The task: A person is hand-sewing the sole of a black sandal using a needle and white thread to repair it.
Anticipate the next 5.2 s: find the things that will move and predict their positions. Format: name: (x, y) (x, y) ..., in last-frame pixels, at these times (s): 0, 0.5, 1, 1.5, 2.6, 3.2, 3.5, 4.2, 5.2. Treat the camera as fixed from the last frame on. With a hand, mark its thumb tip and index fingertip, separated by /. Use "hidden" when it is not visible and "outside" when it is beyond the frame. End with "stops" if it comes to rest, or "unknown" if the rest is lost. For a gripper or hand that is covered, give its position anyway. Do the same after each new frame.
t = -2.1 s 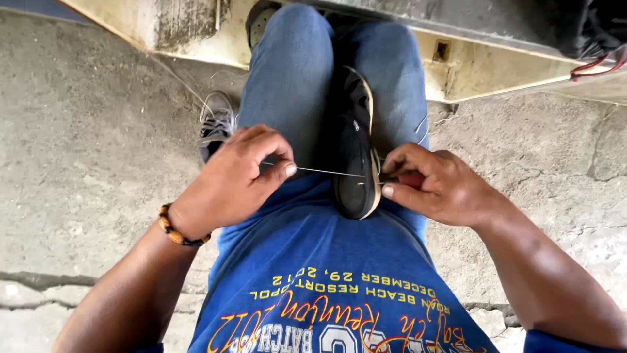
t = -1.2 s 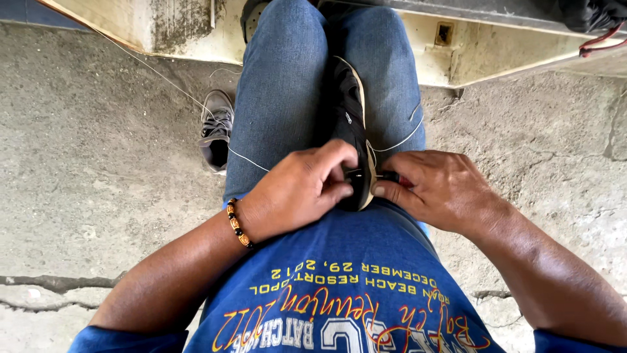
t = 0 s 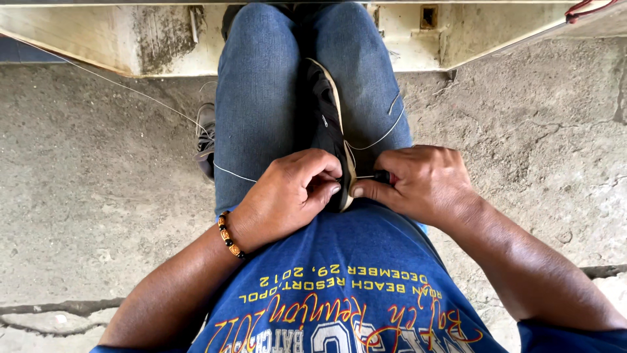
black sandal with cream sole: (331, 133) (337, 130) (332, 124) (327, 130) (324, 131) (326, 133) (327, 102) (327, 102) (332, 133)
stitching awl with red and black handle: (382, 176) (389, 174) (371, 171) (369, 170) (377, 169) (515, 190) (608, 217) (621, 107) (376, 160)
white sewing thread: (361, 149) (365, 145) (360, 149) (350, 154) (357, 156) (417, 159) (404, 136) (425, 140) (375, 82)
left hand: (335, 185)/(339, 177) (337, 183)/(342, 175) (354, 204)/(351, 147) (314, 179)/(286, 194) (326, 180)/(326, 176) (321, 174)/(325, 152) (391, 161)/(383, 159) (366, 170)/(369, 154) (314, 184)/(315, 173)
right hand: (355, 187)/(386, 175) (361, 185)/(393, 174) (372, 176)/(365, 174) (330, 206)/(361, 172) (372, 171)/(363, 158) (525, 177)/(495, 189) (508, 235)/(516, 222) (590, 95)/(580, 102) (356, 166)/(336, 128)

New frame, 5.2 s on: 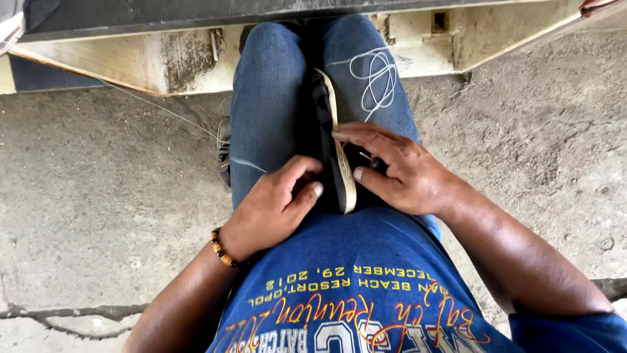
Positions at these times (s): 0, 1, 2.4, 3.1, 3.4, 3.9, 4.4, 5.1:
stitching awl with red and black handle: (377, 164) (400, 191) (417, 164) (402, 166) (391, 193) (390, 191) (385, 184) (380, 193)
white sewing thread: (372, 90) (376, 128) (346, 117) stops
left hand: (319, 189)/(320, 179) (327, 193)/(325, 180) (301, 176)/(291, 167) (339, 198)/(332, 176) (339, 199)/(332, 182) (340, 200)/(333, 185) (339, 204)/(331, 191) (344, 206)/(336, 191)
right hand: (358, 170)/(338, 135) (368, 188)/(363, 182) (382, 170)/(383, 143) (393, 173)/(384, 158) (378, 200)/(362, 179) (380, 196)/(356, 179) (380, 192)/(356, 181) (379, 200)/(364, 187)

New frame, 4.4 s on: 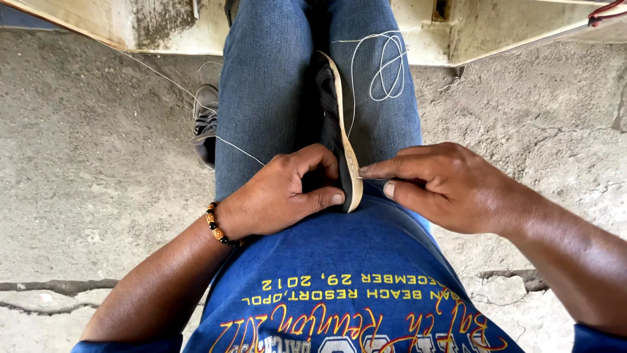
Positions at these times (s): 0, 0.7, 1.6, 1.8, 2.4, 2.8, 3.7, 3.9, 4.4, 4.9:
stitching awl with red and black handle: (394, 180) (383, 188) (403, 177) (392, 182) (381, 175) (381, 179) (440, 176) (387, 170) (375, 175) (391, 173)
white sewing thread: (354, 103) (354, 103) (354, 103) (354, 103) (324, 181) (340, 183) (392, 167) (364, 147) (291, 155) (362, 170)
left hand: (342, 198)/(333, 183) (345, 200)/(337, 182) (348, 196)/(342, 175) (348, 197)/(341, 177) (291, 197)/(302, 198) (331, 195)/(339, 185) (364, 207)/(366, 148) (333, 187)/(327, 159) (219, 138)/(196, 162) (319, 190)/(323, 174)
right hand: (387, 189)/(362, 175) (382, 196)/(367, 180) (393, 183)/(386, 177) (378, 186)/(375, 184) (377, 182)/(378, 167) (366, 188)/(375, 172) (428, 176)/(416, 171) (352, 202)/(376, 171) (342, 200)/(366, 174) (383, 177)/(371, 159)

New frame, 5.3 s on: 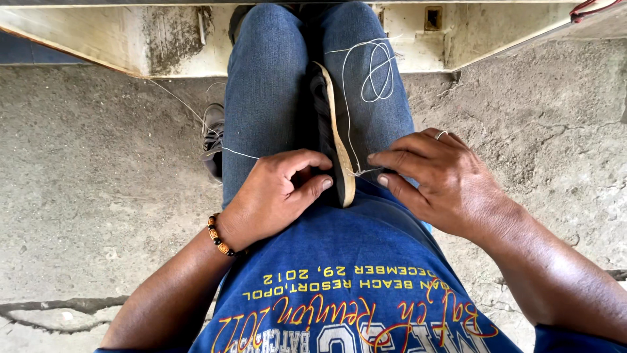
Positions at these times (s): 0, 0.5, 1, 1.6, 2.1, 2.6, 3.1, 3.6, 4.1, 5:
black sandal with cream sole: (331, 133) (333, 133) (344, 197) (344, 197) (344, 197) (344, 197) (332, 135) stops
stitching awl with red and black handle: (386, 171) (412, 181) (482, 201) (608, 48) (424, 155) (389, 170) (390, 183) (401, 174) (393, 194) (380, 195)
white sewing thread: (358, 169) (372, 173) (459, 116) (426, 122) (398, 115) (373, 144) (369, 152) (360, 145) stops
left hand: (329, 182)/(330, 173) (312, 182)/(334, 165) (412, 135)/(395, 138) (369, 157)/(371, 147) (405, 64)/outside (322, 207)/(301, 207) (333, 188)/(315, 176) (316, 176)/(294, 176) (337, 200)/(328, 183) (342, 200)/(335, 185)
right hand: (380, 176)/(371, 159) (411, 187)/(393, 188) (454, 213)/(429, 180) (544, 58)/(550, 40) (403, 156)/(411, 161) (363, 176)/(359, 172) (362, 184)/(361, 187) (376, 188)/(373, 152) (378, 199)/(358, 178) (378, 203)/(366, 187)

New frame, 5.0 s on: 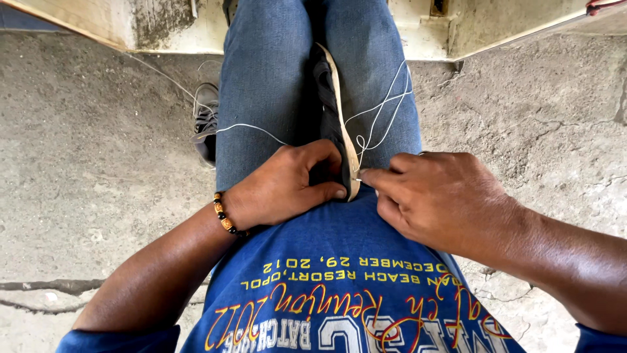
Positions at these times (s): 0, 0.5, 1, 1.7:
black sandal with cream sole: (335, 122) (337, 120) (341, 118) (353, 108)
stitching awl with red and black handle: (382, 188) (396, 178) (396, 158) (400, 127)
white sewing thread: (366, 143) (366, 143) (366, 143) (373, 112)
left hand: (343, 193)/(335, 177) (346, 189)/(343, 170) (345, 174)/(342, 151) (350, 142)/(345, 128)
right hand: (380, 197)/(367, 179) (379, 187)/(370, 175) (378, 169)/(373, 154) (390, 144)/(392, 131)

